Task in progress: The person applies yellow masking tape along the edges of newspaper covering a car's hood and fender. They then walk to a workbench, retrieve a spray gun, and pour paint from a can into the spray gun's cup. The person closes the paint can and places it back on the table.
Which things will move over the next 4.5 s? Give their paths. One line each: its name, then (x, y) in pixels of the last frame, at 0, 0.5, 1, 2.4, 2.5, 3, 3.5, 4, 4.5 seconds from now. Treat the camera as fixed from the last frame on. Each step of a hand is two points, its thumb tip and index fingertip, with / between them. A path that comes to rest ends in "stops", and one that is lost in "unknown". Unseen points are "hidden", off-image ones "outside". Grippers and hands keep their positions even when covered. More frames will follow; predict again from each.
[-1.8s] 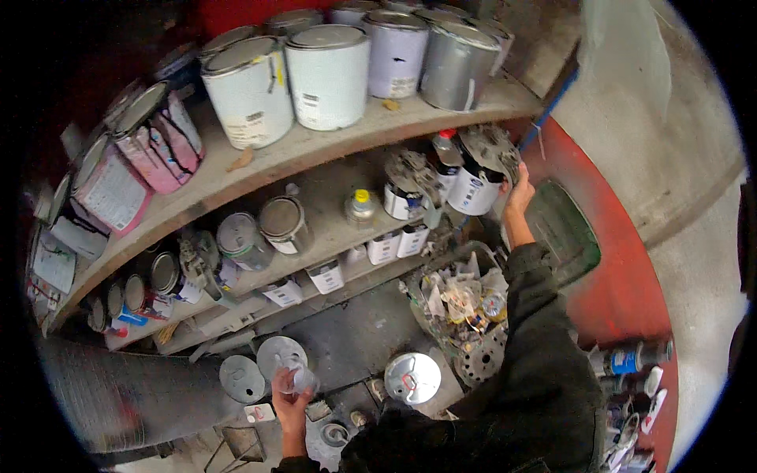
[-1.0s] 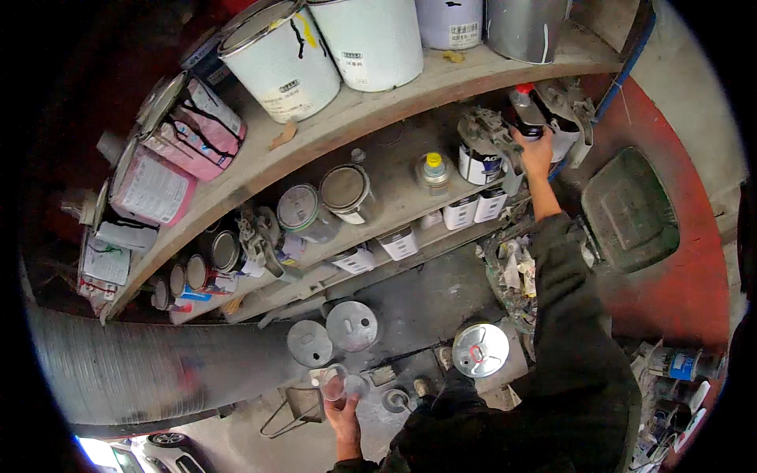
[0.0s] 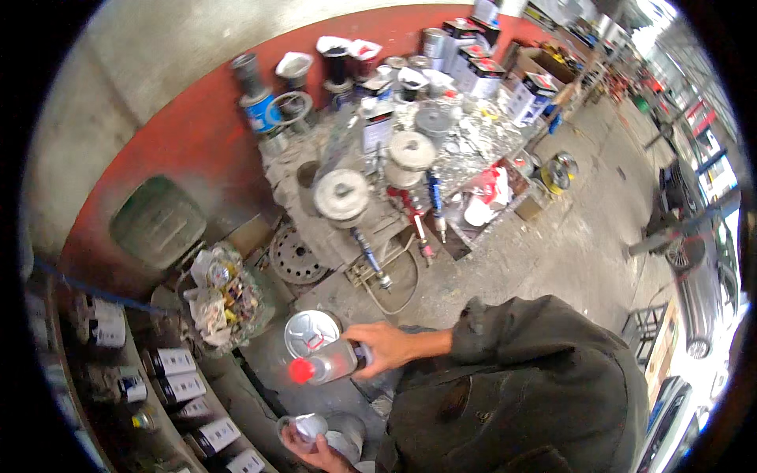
clear plastic mixing cup: (304, 432) (413, 251) (470, 140) (492, 120) stops
small metal tin with black and white label: (335, 361) (493, 235) (540, 176) (523, 116) stops
red screw cap: (300, 370) (478, 215) (529, 166) (530, 102) (534, 100) (524, 105) (531, 94) (537, 85) (537, 81)
left hand: (318, 435)/(283, 427) (437, 262)/(404, 235) (484, 143)/(466, 129) (521, 120)/(515, 112) (521, 119)/(515, 112) (522, 118)/(516, 110) (526, 113)/(519, 111) (528, 126)/(511, 112) (490, 160)/(474, 153)
right hand: (358, 374)/(341, 340) (491, 260)/(494, 236) (541, 194)/(537, 178) (524, 109)/(530, 113) (526, 105)/(532, 110) (522, 112)/(524, 113) (531, 110)/(528, 104) (536, 88)/(535, 84) (537, 123)/(534, 117)

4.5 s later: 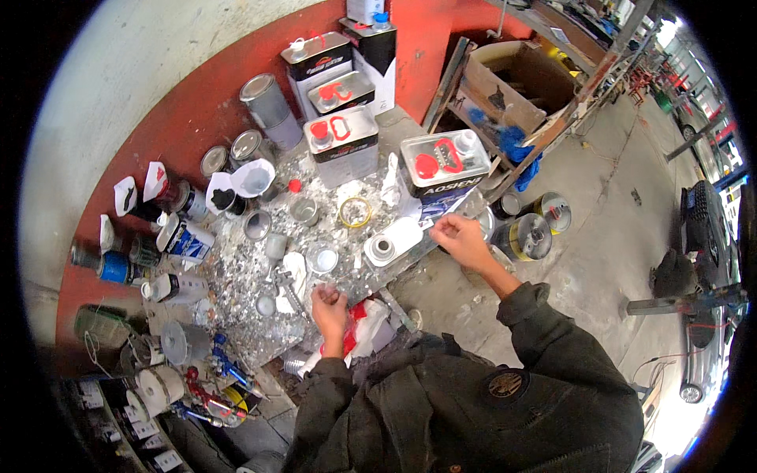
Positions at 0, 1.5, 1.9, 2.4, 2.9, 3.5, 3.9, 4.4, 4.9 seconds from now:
clear plastic mixing cup: (323, 258) (352, 266) (354, 265) (358, 265) (359, 263) (361, 262) (363, 261) (372, 260) (349, 255)
small metal tin with black and white label: (396, 241) (398, 246) (391, 246) (393, 246) (393, 245) (393, 245) (396, 245) (413, 241) (455, 253)
left hand: (346, 297)/(324, 285) (371, 275)/(346, 253) (372, 275)/(345, 251) (374, 274)/(348, 251) (376, 273)/(350, 250) (376, 273)/(351, 249) (379, 272)/(352, 247) (384, 271)/(361, 247) (351, 276)/(325, 254)
right hand: (434, 241)/(436, 224) (423, 258)/(403, 228) (419, 255)/(395, 227) (423, 252)/(397, 226) (424, 253)/(397, 225) (425, 252)/(399, 224) (428, 253)/(402, 225) (431, 262)/(426, 220) (464, 274)/(473, 235)

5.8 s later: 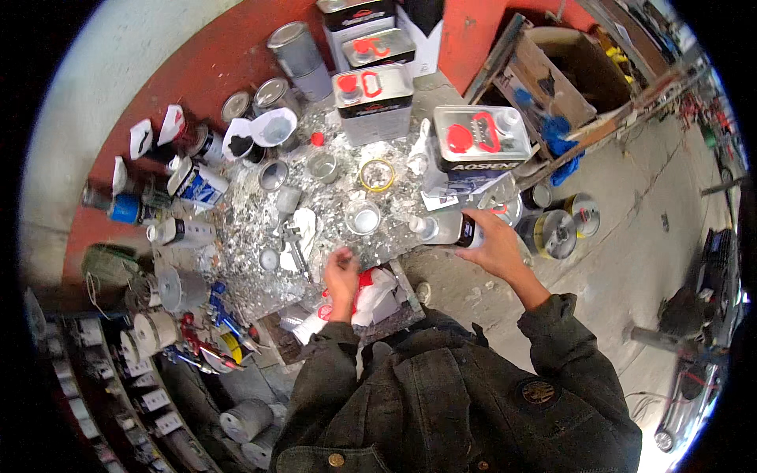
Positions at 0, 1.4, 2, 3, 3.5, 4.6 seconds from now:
small metal tin with black and white label: (450, 228) (473, 246) (340, 360) (239, 452) (189, 432) (90, 341)
red screw cap: (459, 138) (427, 190) (308, 374) (255, 464) (194, 447) (83, 345)
left hand: (354, 259)/(347, 252) (426, 203)/(413, 197) (307, 377)/(308, 384) (258, 468)/(259, 467) (198, 453)/(191, 449) (199, 433)/(197, 433)
right hand: (461, 254)/(467, 211) (475, 272)/(493, 233) (364, 361)/(331, 344) (246, 446)/(228, 449) (195, 431)/(180, 423) (97, 350)/(91, 334)

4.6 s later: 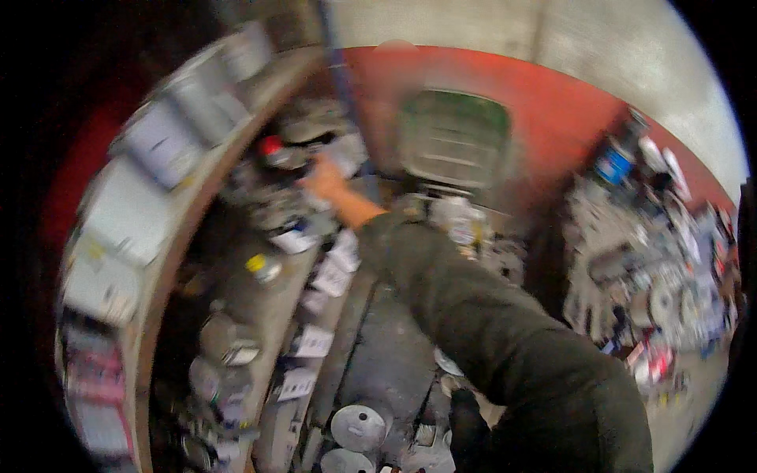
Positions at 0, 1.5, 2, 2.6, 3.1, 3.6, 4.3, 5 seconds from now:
clear plastic mixing cup: (683, 320) (683, 320) (683, 320) (682, 321) (696, 332) (693, 335) (693, 341) (695, 343)
long metal mixing stick: hidden (717, 285) (725, 336) hidden (723, 327) (717, 340) (719, 345) (720, 349)
left hand: (406, 442)/(392, 438) (613, 399)/(606, 402) (675, 352)/(676, 340) (688, 330)/(688, 311) (701, 341)/(704, 321) (697, 345)/(701, 326) (696, 348)/(703, 330) (699, 352)/(704, 333)
right hand: (295, 185)/(311, 157) (712, 341)/(708, 339) (710, 372)/(712, 367) (723, 342)/(722, 341) (718, 331)/(716, 333) (715, 335)/(712, 340) (715, 340)/(712, 341) (715, 344)/(714, 341)

